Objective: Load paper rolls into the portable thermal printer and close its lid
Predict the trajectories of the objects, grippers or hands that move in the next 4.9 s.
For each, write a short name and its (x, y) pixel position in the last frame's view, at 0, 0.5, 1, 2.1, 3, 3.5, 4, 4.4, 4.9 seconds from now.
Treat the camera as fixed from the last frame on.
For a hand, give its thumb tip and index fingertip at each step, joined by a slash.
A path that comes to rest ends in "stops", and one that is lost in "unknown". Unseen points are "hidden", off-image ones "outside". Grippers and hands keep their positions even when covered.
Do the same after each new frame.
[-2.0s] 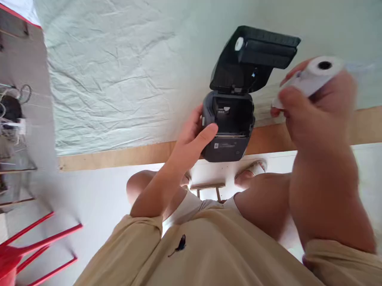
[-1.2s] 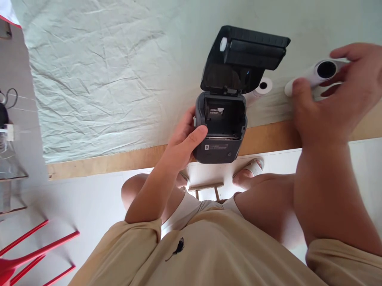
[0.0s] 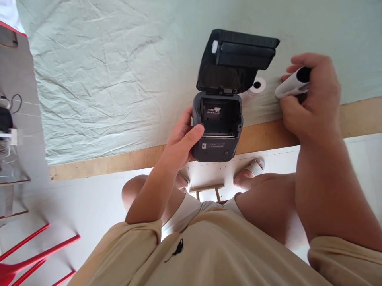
white paper roll with narrow core: (254, 88) (254, 88) (254, 88) (254, 88) (254, 88) (254, 88) (254, 88) (250, 88) (266, 88)
white paper roll with wide core: (294, 83) (232, 117) (215, 130) (216, 146) (216, 128) (310, 85) (297, 73) (301, 73) (301, 73)
left hand: (200, 122)/(204, 107) (209, 128)/(204, 106) (209, 136)/(205, 106) (195, 121)/(202, 104) (201, 121)/(212, 115) (198, 110)/(207, 110) (199, 111)/(207, 110) (199, 112)/(207, 111) (200, 110)/(209, 108)
right hand: (269, 93)/(286, 60) (231, 124)/(226, 122) (218, 136)/(217, 142) (224, 129)/(251, 134) (233, 111)/(231, 117) (303, 80)/(282, 68) (282, 88)/(311, 42) (241, 106)/(244, 77) (248, 102)/(276, 61)

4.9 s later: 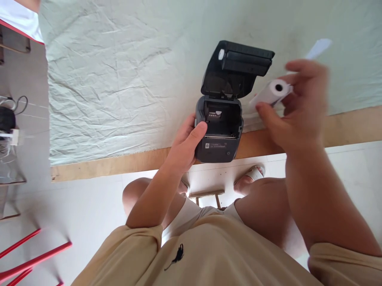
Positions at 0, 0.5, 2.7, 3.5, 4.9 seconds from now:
white paper roll with narrow core: (270, 95) (224, 120) (218, 145) (224, 128) (257, 100)
left hand: (207, 114)/(214, 112) (209, 119)/(213, 113) (199, 112)/(206, 119) (208, 116)/(216, 116) (206, 111)/(211, 112)
right hand: (251, 108)/(278, 71) (233, 116)/(225, 125) (226, 140)/(230, 99) (246, 107)/(250, 116) (282, 96)/(297, 68)

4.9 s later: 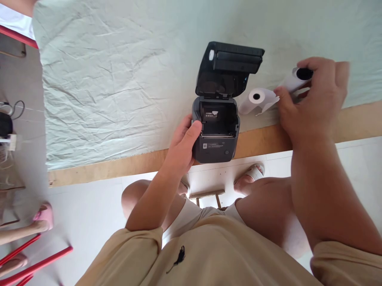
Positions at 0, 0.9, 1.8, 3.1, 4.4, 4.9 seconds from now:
white paper roll with wide core: (295, 81) (288, 86) (254, 107) (221, 133) (212, 147) (217, 129)
left hand: (202, 113)/(208, 113) (202, 114)/(209, 116) (208, 123)/(207, 115) (220, 148)/(204, 106) (180, 112)/(191, 132) (197, 115)/(210, 119)
right hand: (278, 95)/(292, 67) (268, 105)/(286, 67) (245, 105)/(252, 90) (260, 111)/(279, 56) (220, 144)/(247, 136) (238, 111)/(253, 122)

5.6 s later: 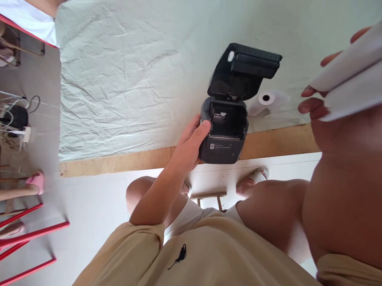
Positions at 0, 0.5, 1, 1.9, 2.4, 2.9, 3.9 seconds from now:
white paper roll with narrow core: (261, 102) (261, 102) (271, 97) (231, 121) (226, 132) (228, 146) (221, 146)
white paper roll with wide core: (349, 71) (325, 78) stops
left hand: (211, 113)/(218, 116) (208, 115)/(218, 116) (208, 115)/(218, 116) (216, 118)/(219, 118) (227, 141)/(207, 101) (219, 141)/(208, 104) (200, 108)/(204, 127)
right hand: (354, 70)/(324, 45) (321, 89)/(340, 46) (257, 106)/(280, 68) (244, 116)/(233, 128) (258, 111)/(267, 76) (233, 129)/(233, 98) (225, 142)/(235, 102)

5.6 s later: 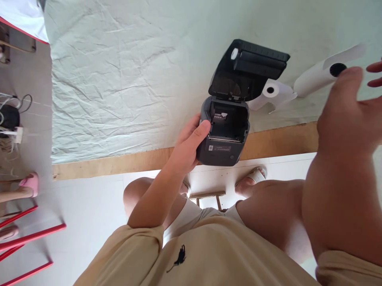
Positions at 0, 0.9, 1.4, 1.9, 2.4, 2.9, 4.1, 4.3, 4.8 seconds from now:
white paper roll with wide core: (321, 77) (312, 79) (310, 83) (248, 118) (224, 130) (227, 145) (232, 132) (233, 127) (253, 127)
left hand: (207, 116)/(219, 116) (210, 117)/(221, 115) (212, 113)/(220, 118) (214, 120)/(215, 116) (225, 137)/(210, 106) (225, 140)/(208, 107) (196, 104)/(214, 113) (211, 112)/(219, 111) (209, 112)/(218, 115)
right hand: (316, 75)/(348, 55) (291, 100)/(312, 58) (289, 97)/(304, 63) (242, 123)/(234, 118) (235, 135)/(233, 139) (250, 121)/(261, 106) (252, 117)/(266, 95) (250, 110)/(256, 110) (254, 129)/(251, 109)

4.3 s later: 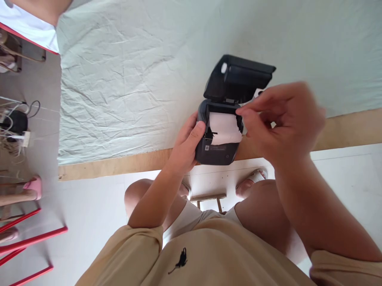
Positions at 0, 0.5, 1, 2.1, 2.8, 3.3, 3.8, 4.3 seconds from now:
white paper roll with narrow core: (259, 94) (259, 94) (259, 94) (245, 113) (221, 131) (222, 147) (220, 147) (221, 140)
white paper roll with wide core: (225, 127) (240, 127) (314, 83) (309, 86) stops
left hand: (206, 114)/(215, 113) (205, 114)/(214, 118) (207, 112)/(213, 116) (207, 114)/(213, 115) (222, 139)/(211, 116) (220, 141)/(208, 114) (199, 117)/(211, 117) (198, 110)/(206, 121)
right hand: (242, 112)/(247, 112) (246, 129)/(242, 112) (291, 91)/(306, 76) (229, 118)/(226, 98) (246, 128)/(241, 127) (232, 128)/(231, 97) (225, 133)/(224, 104) (232, 128)/(248, 102)

